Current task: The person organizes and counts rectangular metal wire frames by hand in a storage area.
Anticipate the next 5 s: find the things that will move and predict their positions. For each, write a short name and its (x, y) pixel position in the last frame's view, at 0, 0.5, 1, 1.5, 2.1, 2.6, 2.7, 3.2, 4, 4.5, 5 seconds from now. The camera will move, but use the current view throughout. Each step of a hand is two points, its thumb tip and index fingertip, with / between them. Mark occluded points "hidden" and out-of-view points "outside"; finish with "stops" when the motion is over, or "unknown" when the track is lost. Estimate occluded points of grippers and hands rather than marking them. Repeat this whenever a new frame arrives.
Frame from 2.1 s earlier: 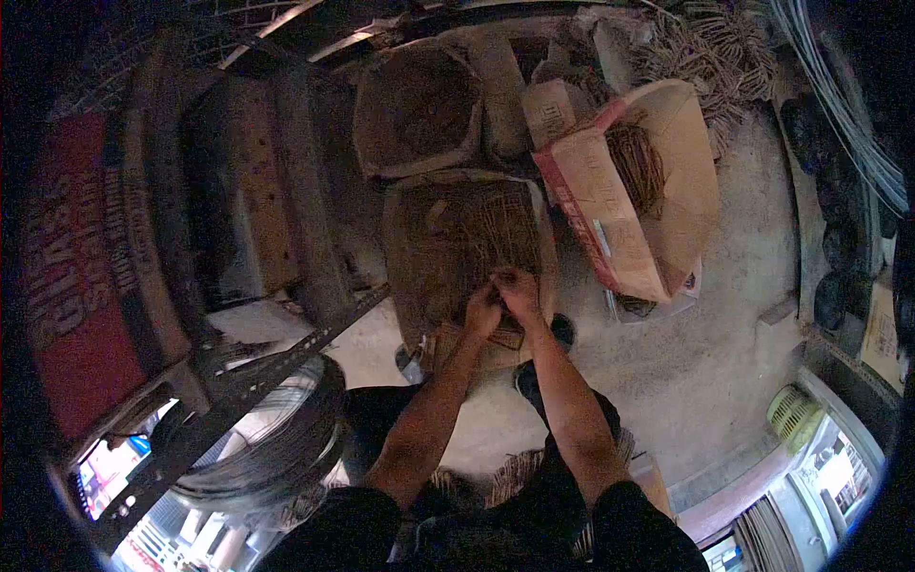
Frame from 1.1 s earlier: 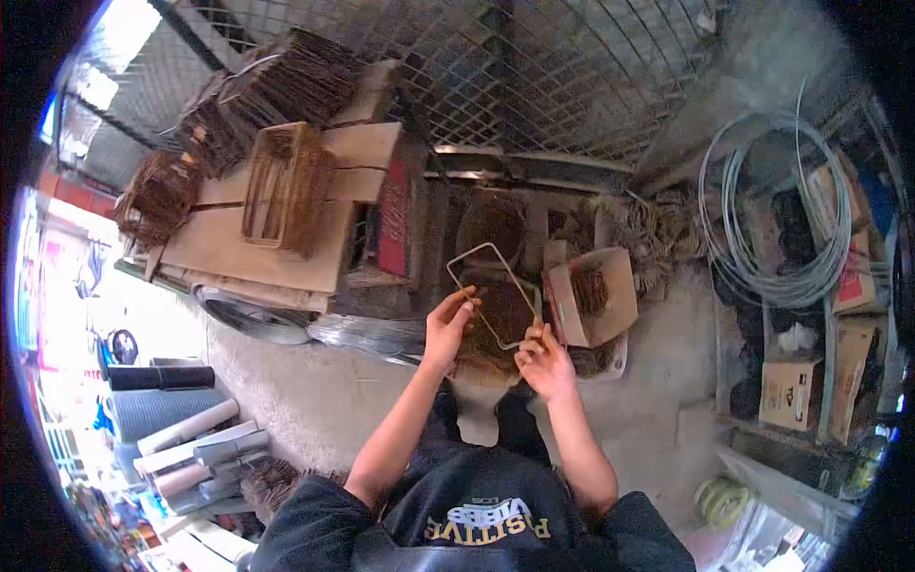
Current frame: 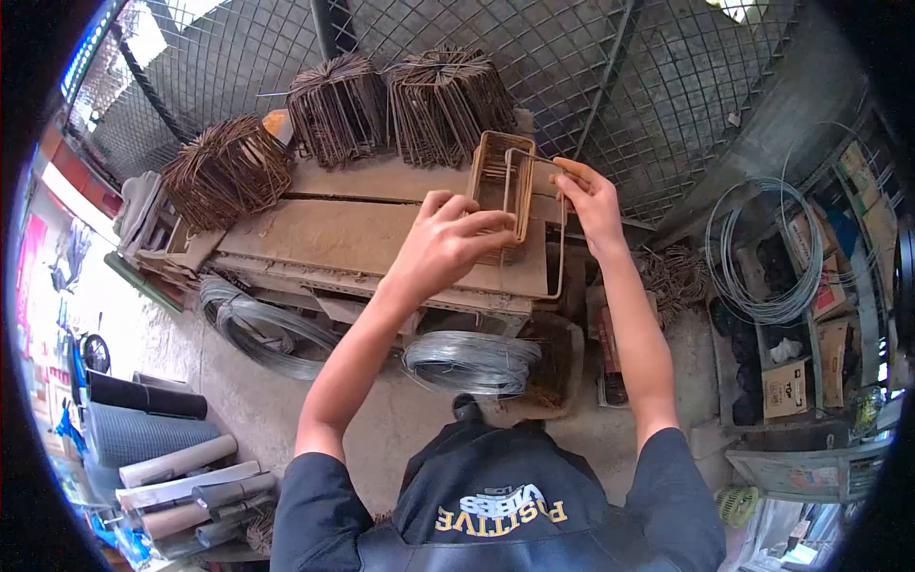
rusty rectangular wire frame: (533, 225) (504, 190) stops
rusty rectangular wire frame: hidden hidden hidden hidden hidden hidden hidden (546, 394) (585, 368) (634, 372) (523, 382)
left hand: (483, 245)/(512, 235) (468, 204)/(483, 196) (460, 203)/(478, 196) (460, 214)/(486, 202) (579, 330)/(595, 321) (573, 393)/(574, 388) (565, 398)/(565, 394) (538, 379)/(534, 383) (581, 372)/(577, 368) (619, 391)/(621, 382) (470, 388)/(493, 380)
right hand: (559, 176)/(555, 162) (535, 141)/(534, 132) (531, 141)/(533, 136) (553, 156)/(550, 153) (615, 340)/(607, 335) (600, 421)/(596, 419) (593, 425)/(589, 424) (559, 394)/(557, 394) (579, 390)/(580, 389) (633, 370)/(621, 365) (537, 338)/(529, 316)

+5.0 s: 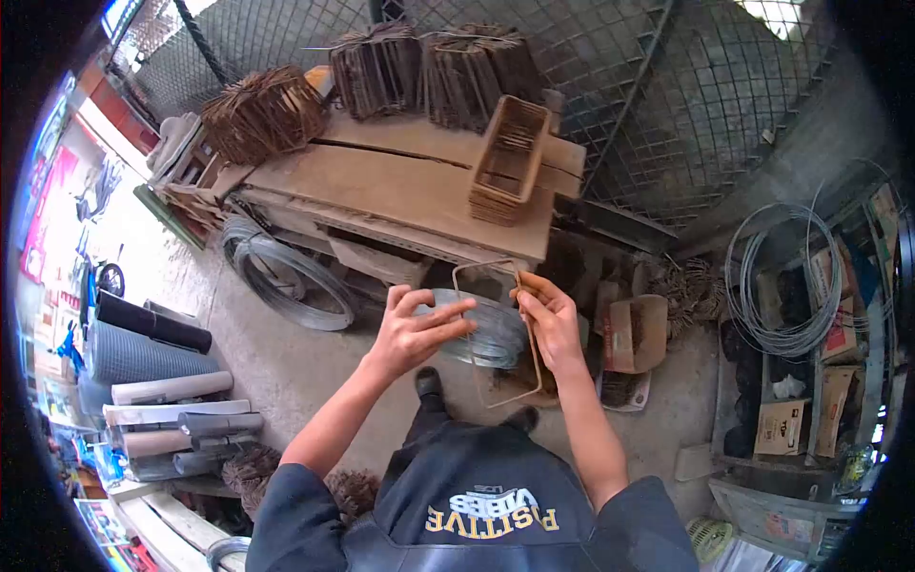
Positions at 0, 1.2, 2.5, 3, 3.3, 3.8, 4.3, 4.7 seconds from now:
rusty rectangular wire frame: (499, 333) (400, 174) hidden hidden hidden hidden hidden (401, 174)
rusty rectangular wire frame: hidden hidden hidden hidden (528, 387) (540, 390) (596, 363) (571, 314)
left hand: (445, 328)/(468, 323) (370, 177)/(371, 173) (562, 385)/(563, 381) (514, 370)/(509, 363) (520, 369)/(512, 363) (527, 372)/(520, 371) (580, 352)/(577, 345) (534, 314)/(531, 301)
right hand: (521, 293)/(518, 272) (409, 180)/(417, 173) (577, 418)/(581, 411) (553, 397)/(555, 398) (544, 397)/(544, 401) (559, 398)/(561, 401) (607, 390)/(609, 390) (603, 342)/(602, 335)

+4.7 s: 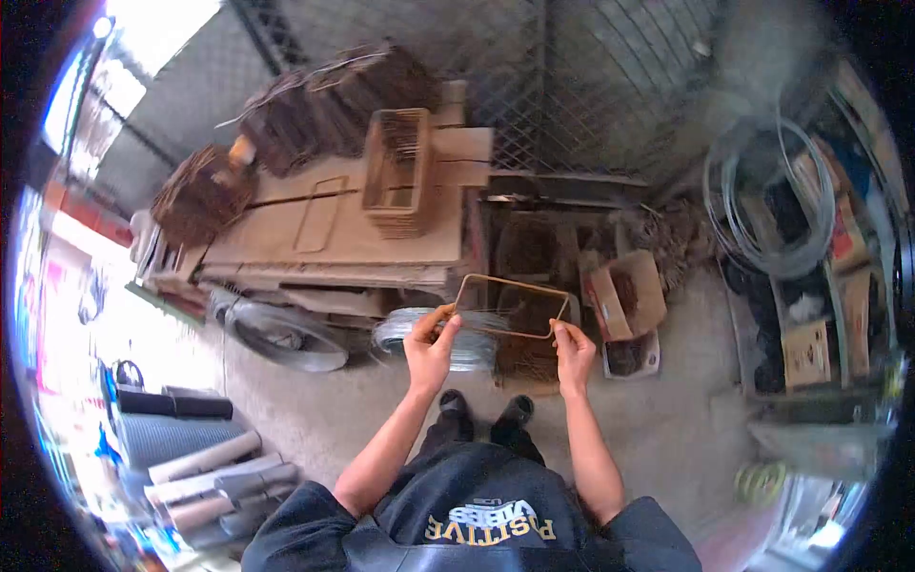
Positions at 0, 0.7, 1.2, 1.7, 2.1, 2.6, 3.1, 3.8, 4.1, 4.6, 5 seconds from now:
rusty rectangular wire frame: (509, 306) (298, 251) (314, 212) (320, 215) (320, 216) stops
left hand: (457, 320)/(453, 306) (254, 235)/(253, 225) (305, 177)/(309, 172) (318, 180)/(323, 177) (317, 181)/(322, 176) (313, 182)/(315, 174) (326, 240)/(327, 229) (528, 349)/(534, 341) (538, 354)/(541, 352) (530, 350)/(522, 349) (527, 351)/(518, 349)
right hand: (556, 325)/(555, 318) (331, 290)/(343, 263) (301, 249)/(301, 241) (302, 251)/(303, 246) (301, 251)/(302, 247) (296, 252)/(299, 246) (391, 308)/(393, 299) (584, 400)/(586, 398) (559, 407)/(559, 406) (546, 380)/(550, 380) (549, 377)/(551, 379)

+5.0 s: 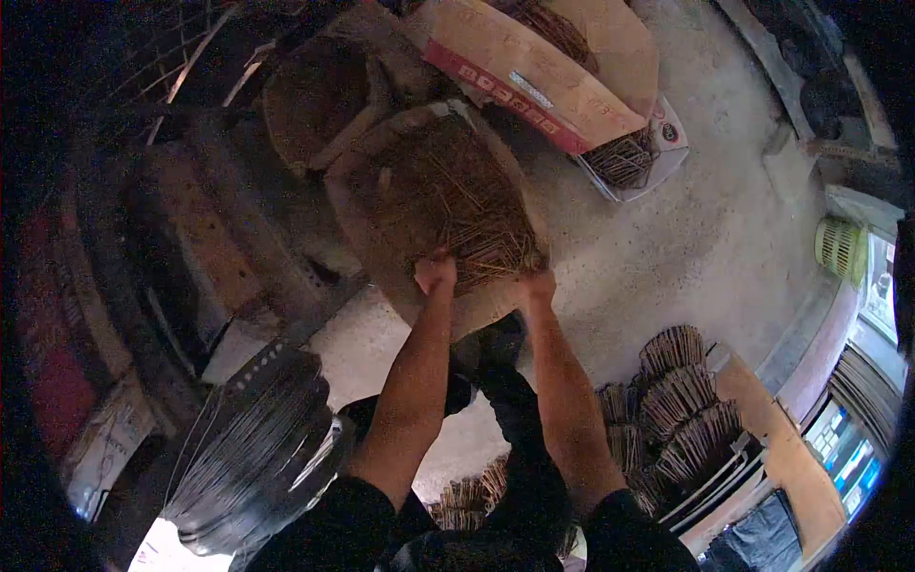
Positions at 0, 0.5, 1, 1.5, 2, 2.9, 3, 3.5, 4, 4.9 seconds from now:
rusty rectangular wire frame: (489, 263) (481, 259) (446, 501) hidden hidden hidden hidden hidden hidden hidden
left hand: (446, 245)/(432, 249) (428, 265)/(425, 273) outside unknown
right hand: (514, 261)/(520, 258) (540, 268)/(539, 260) (600, 470)/(602, 445) unknown

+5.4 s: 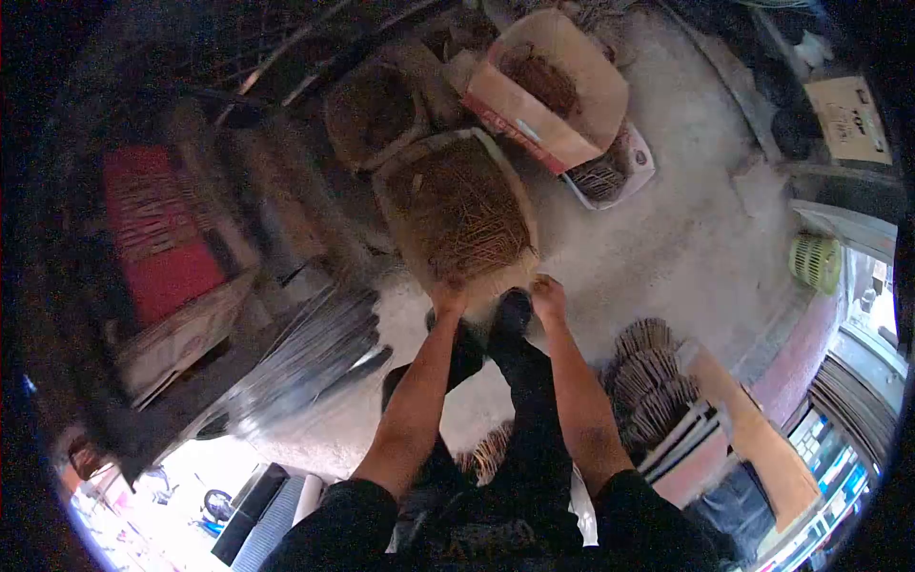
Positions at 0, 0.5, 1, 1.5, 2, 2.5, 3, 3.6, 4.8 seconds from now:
rusty rectangular wire frame: hidden (491, 254) (489, 252) (489, 271) (246, 502) (119, 527) (79, 433) (84, 407) (85, 404)
left hand: (461, 277)/(459, 275) (451, 238)/(460, 239) (458, 248)/(446, 253) (421, 319)/(410, 304) outside/(164, 554) unknown
right hand: (530, 282)/(528, 278) (506, 252)/(513, 248) (523, 259)/(523, 254) (554, 284)/(556, 270) (381, 512)/(370, 475) (165, 568)/(138, 552) (107, 495)/(100, 489) (104, 471)/(99, 464) (271, 509)/(239, 487)

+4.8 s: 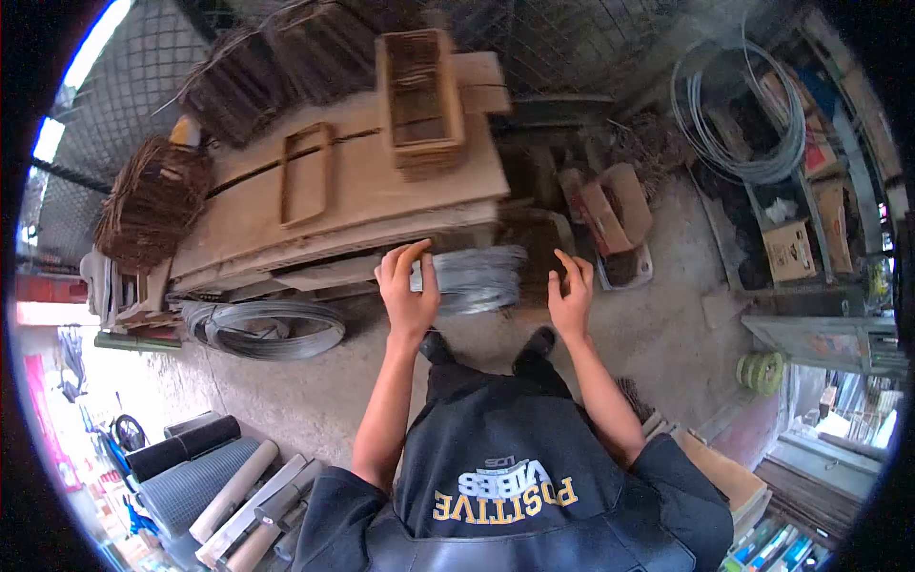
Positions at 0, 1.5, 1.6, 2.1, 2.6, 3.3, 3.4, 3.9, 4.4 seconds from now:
rusty rectangular wire frame: hidden (532, 296) (532, 296) (557, 271) (616, 248) (450, 252) (397, 256) (276, 219) (290, 174)
left hand: (426, 259)/(425, 244) (517, 289)/(512, 292) (519, 289)/(515, 291) (542, 276)/(540, 274) (595, 265)/(591, 255) (378, 283)/(371, 263) (324, 280)/(316, 261) (227, 205)/(227, 188) (280, 133)/(284, 125)
right hand: (554, 271)/(558, 251) (547, 297)/(539, 294) (549, 300)/(539, 297) (576, 278)/(577, 277) (629, 259)/(625, 254) (517, 268)/(515, 254) (473, 273)/(473, 256) (345, 255)/(346, 231) (293, 223)/(291, 214)

